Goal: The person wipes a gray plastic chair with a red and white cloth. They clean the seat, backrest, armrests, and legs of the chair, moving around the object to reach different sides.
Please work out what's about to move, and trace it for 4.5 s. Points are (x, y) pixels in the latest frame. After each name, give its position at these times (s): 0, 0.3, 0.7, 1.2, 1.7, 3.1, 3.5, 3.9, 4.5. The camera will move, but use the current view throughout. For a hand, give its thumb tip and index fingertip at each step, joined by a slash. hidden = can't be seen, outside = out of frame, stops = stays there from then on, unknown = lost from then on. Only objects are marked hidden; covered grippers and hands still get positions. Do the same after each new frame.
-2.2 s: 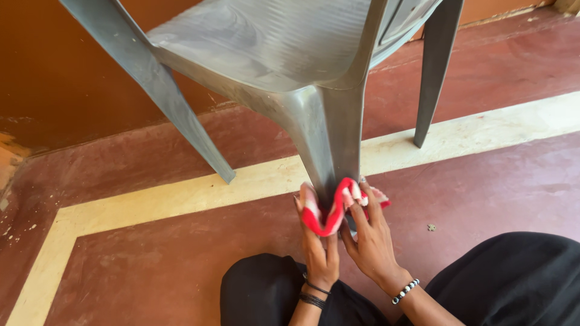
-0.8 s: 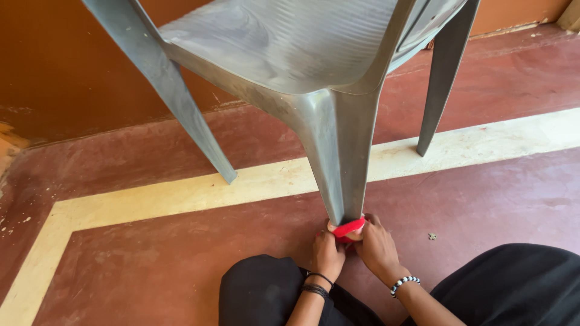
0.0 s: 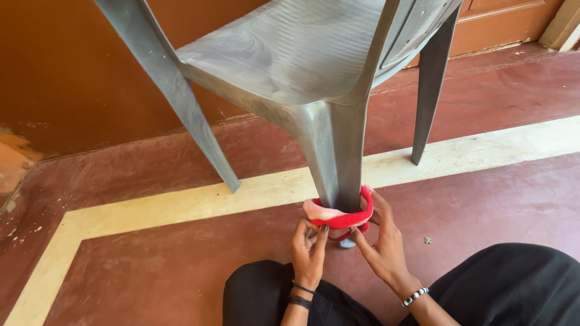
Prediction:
red and white cloth: (340, 217) (339, 207) (340, 198) (343, 210) (344, 226) (328, 137) (334, 188) (345, 228) (344, 246)
left hand: (326, 224)/(321, 227) (329, 224)/(315, 203) (329, 210)/(327, 197) (338, 222)/(334, 214) (343, 245)/(337, 233) (323, 155)/(322, 151) (335, 200)/(334, 192) (345, 243)/(345, 235) (345, 252)/(344, 242)
right hand: (355, 228)/(375, 193) (353, 225)/(366, 198) (349, 212)/(349, 188) (348, 225)/(347, 200) (352, 249)/(348, 226) (341, 160)/(343, 149) (345, 201)/(349, 197) (354, 241)/(354, 234) (361, 255)/(354, 246)

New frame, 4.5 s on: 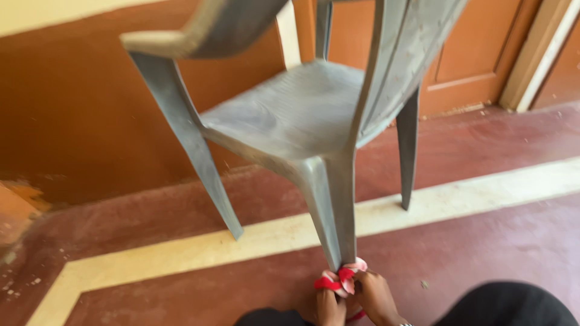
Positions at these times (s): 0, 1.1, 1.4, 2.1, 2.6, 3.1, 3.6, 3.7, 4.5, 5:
red and white cloth: (342, 280) (291, 160) (298, 166) (300, 139) (302, 145) (297, 170) (310, 156) (311, 153) (323, 138) (302, 154)
left hand: (343, 285)/(341, 276) (292, 168)/(282, 157) (293, 168)/(292, 160) (295, 146)/(289, 132) (301, 150)/(285, 138) (301, 165)/(295, 159) (312, 158)/(297, 146) (313, 154)/(296, 141) (328, 142)/(309, 131) (337, 150)/(310, 138)
right hand: (358, 288)/(351, 279) (306, 157)/(304, 146) (303, 164)/(299, 161) (299, 149)/(304, 136) (306, 159)/(306, 152) (324, 161)/(326, 157) (322, 156)/(326, 144) (323, 158)/(328, 143) (331, 156)/(339, 143) (329, 162)/(331, 151)

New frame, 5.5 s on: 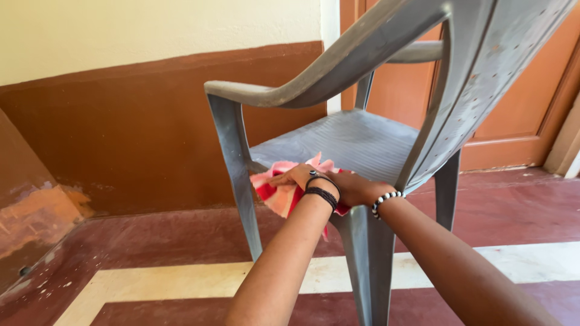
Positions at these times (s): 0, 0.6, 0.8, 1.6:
red and white cloth: (295, 185) (293, 161) (294, 154) (308, 150)
left hand: (334, 178)/(308, 165) (307, 170)/(281, 163) (304, 169)/(271, 148) (311, 157)/(292, 144)
right hand: (325, 196)/(320, 185) (306, 175)/(305, 162) (308, 170)/(305, 163) (311, 162)/(315, 150)

